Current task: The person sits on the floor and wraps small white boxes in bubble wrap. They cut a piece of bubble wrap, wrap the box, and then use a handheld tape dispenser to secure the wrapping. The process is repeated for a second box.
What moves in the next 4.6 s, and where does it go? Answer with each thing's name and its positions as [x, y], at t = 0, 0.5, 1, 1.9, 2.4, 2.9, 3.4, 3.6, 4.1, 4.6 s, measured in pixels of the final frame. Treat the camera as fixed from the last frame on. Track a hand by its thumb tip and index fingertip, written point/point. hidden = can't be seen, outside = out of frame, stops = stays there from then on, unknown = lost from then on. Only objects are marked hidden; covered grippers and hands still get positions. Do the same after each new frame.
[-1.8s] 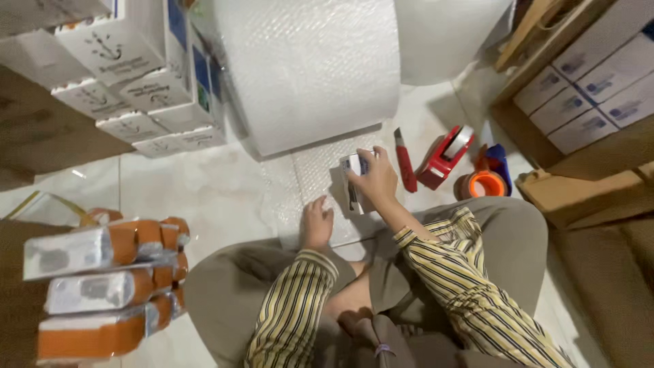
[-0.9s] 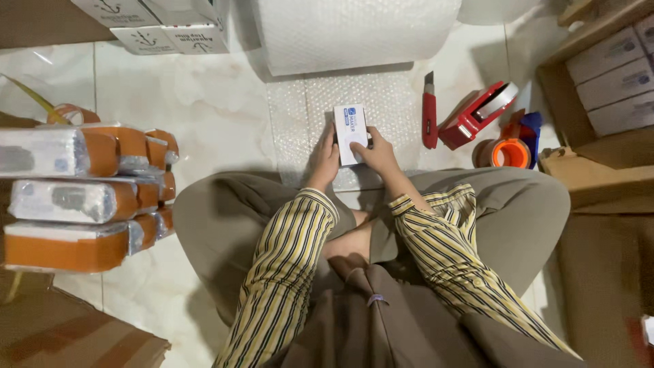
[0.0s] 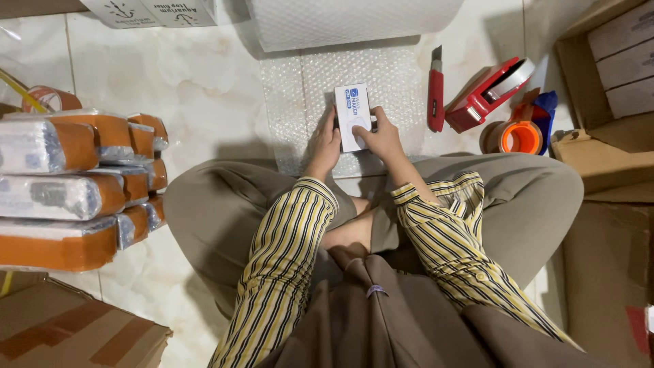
cut sheet of bubble wrap: [342, 116] [342, 116] [342, 116] [342, 116] [342, 116] [342, 116] [337, 119] [339, 121] [341, 125] [346, 129]
red utility knife: [435, 91] [434, 74] [446, 64] [313, 60] [460, 51] [431, 66] [437, 87] stops
left hand: [337, 133]/[334, 110] [326, 125]/[324, 101] [312, 110]/[298, 82] [313, 124]/[278, 85] [313, 122]/[278, 83] [300, 93]/[268, 73] [286, 92]/[270, 77] [285, 96]/[281, 76] [289, 97]/[294, 88] [298, 152]/[295, 153]
right hand: [353, 126]/[366, 113] [424, 80]/[446, 65] [430, 84]/[450, 57] [306, 65]/[297, 59] [468, 57]/[454, 48] [421, 84]/[421, 73] [379, 145]/[381, 126] [389, 134]/[389, 117] [397, 125]/[392, 107] [330, 153]/[364, 111]

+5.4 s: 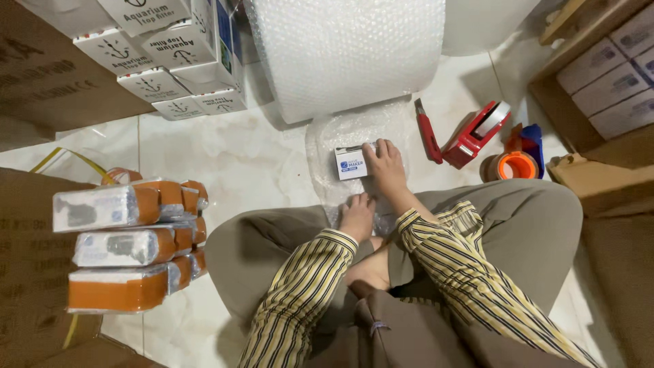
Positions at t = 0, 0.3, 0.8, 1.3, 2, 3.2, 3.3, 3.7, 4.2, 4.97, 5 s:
small white box with blue logo: [362, 162] [364, 176] [360, 172] [361, 166] [361, 168] [362, 182] stops
cut sheet of bubble wrap: [358, 164] [359, 165] [354, 169] [358, 157] [356, 147] [361, 172] [360, 170] [355, 157] [354, 154] [358, 167] [358, 167]
left hand: [368, 225]/[374, 202] [374, 231]/[372, 219] [374, 235]/[376, 223] [365, 210]/[363, 217] [350, 162]/[352, 162] [367, 231]/[370, 225] [368, 227]/[366, 224] [355, 184]/[351, 187] [354, 180]/[350, 177] [368, 228]/[366, 228] [368, 228]/[366, 228]
right hand: [365, 177]/[364, 147] [371, 195]/[367, 164] [370, 184]/[356, 161] [381, 226]/[367, 189] [384, 156]/[382, 149] [372, 197]/[354, 170] [374, 195]/[353, 169] [373, 183]/[370, 175] [369, 174]/[372, 172] [371, 193]/[349, 169] [371, 193]/[349, 169]

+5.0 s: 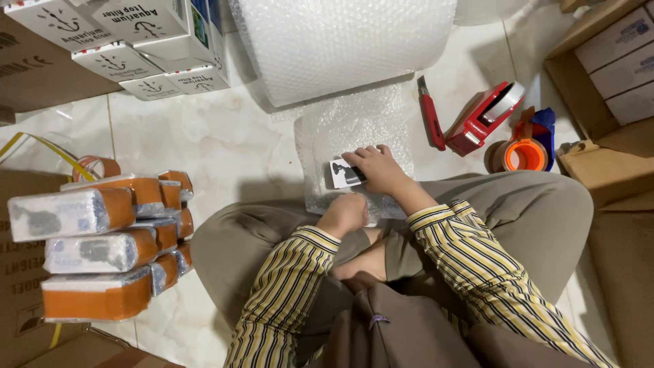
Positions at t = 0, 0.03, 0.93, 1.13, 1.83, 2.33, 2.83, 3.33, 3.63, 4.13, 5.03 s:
small white box with blue logo: [358, 170] [358, 170] [359, 166] [359, 167] [361, 167] [358, 168] [356, 166] [361, 190] [360, 192] [360, 193] [353, 167]
cut sheet of bubble wrap: [355, 153] [354, 153] [351, 137] [351, 137] [351, 141] [353, 142] [350, 146] [361, 177] [360, 178] [359, 182] [353, 162]
left hand: [365, 219]/[363, 219] [365, 219]/[363, 219] [350, 164]/[348, 164] [349, 159]/[348, 159] [352, 155]/[351, 154] [347, 145]/[348, 149] [345, 139]/[349, 135] [350, 175]/[356, 158] [349, 173]/[349, 160] [351, 160]/[352, 162] [347, 150]/[349, 141]
right hand: [369, 184]/[345, 158] [369, 183]/[345, 158] [371, 172]/[363, 158] [363, 157]/[364, 154] [378, 150]/[378, 144] [355, 189]/[348, 149] [356, 182]/[352, 150] [357, 192]/[355, 175] [356, 196]/[351, 179] [356, 195]/[352, 177] [350, 177]/[353, 151]

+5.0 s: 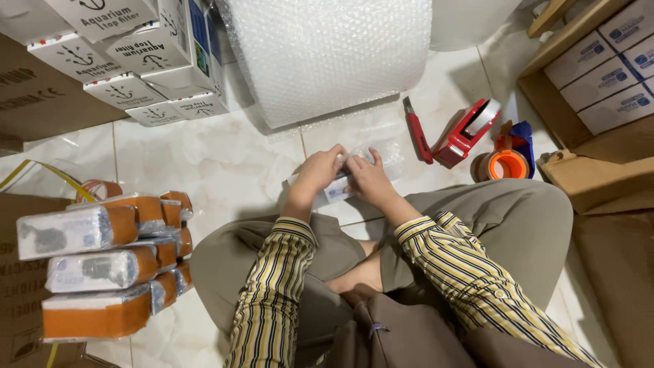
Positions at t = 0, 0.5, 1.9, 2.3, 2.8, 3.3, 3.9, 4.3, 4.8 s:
left hand: [341, 165]/[342, 157] [344, 172]/[350, 164] [347, 173]/[352, 169] [349, 174]/[352, 171] [345, 174]/[350, 170] [347, 174]/[351, 171] [351, 175]/[346, 180] [348, 171]/[346, 168] [338, 160]/[332, 165]
right hand: [345, 192]/[347, 166] [352, 178]/[350, 151] [369, 168]/[369, 164] [462, 143]/[464, 147] [455, 155]/[456, 157] [387, 146]/[386, 146] [349, 166]/[366, 168] [351, 168]/[364, 174] [354, 161]/[365, 166]

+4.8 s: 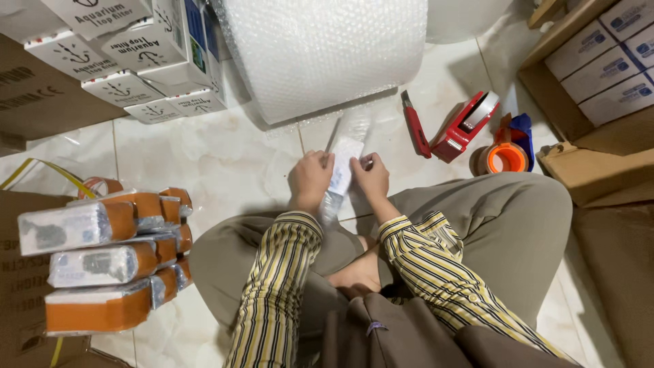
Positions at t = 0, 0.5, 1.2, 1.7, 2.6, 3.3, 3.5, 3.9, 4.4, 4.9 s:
left hand: [335, 157]/[328, 162] [340, 165]/[333, 135] [346, 151]/[342, 147] [344, 146]/[334, 143] [345, 145]/[342, 140] [347, 155]/[350, 151] [345, 160]/[345, 149] [340, 170]/[353, 159] [348, 169]/[355, 159] [351, 173]/[352, 163]
right hand: [351, 158]/[362, 163] [362, 149]/[367, 132] [351, 151]/[356, 145] [352, 140]/[355, 146] [353, 140]/[353, 137] [353, 149]/[355, 142] [356, 150]/[356, 147] [416, 132]/[427, 125] [450, 152]/[452, 155] [378, 149]/[376, 149]

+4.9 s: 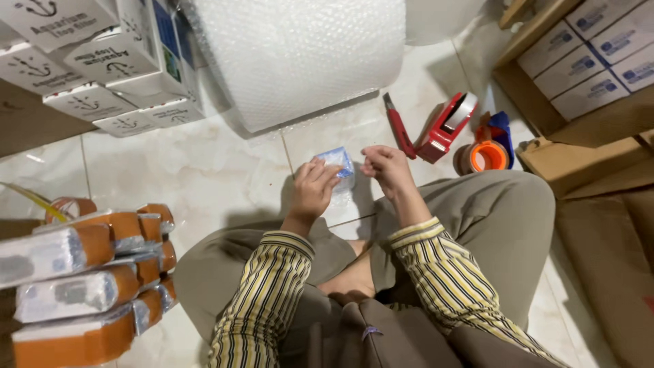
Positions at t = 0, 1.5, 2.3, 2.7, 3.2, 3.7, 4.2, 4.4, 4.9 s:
small white box with blue logo: [334, 169] [319, 171] [347, 169] [349, 172] [329, 162] [327, 162] [331, 163] stops
cut sheet of bubble wrap: [335, 174] [321, 170] [353, 167] [355, 169] [330, 154] [323, 153] [330, 155] stops
left hand: [340, 177]/[340, 167] [321, 177]/[299, 165] [349, 191]/[322, 152] [346, 194]/[327, 153] [342, 180]/[300, 150] [336, 166]/[311, 157] [333, 164]/[321, 151] [333, 167]/[325, 153] [332, 160]/[325, 164]
right hand: [365, 152]/[363, 152] [335, 169]/[319, 191] [363, 170]/[366, 107] [363, 148]/[374, 119] [367, 142]/[382, 119] [345, 160]/[336, 132] [339, 159]/[338, 151] stops

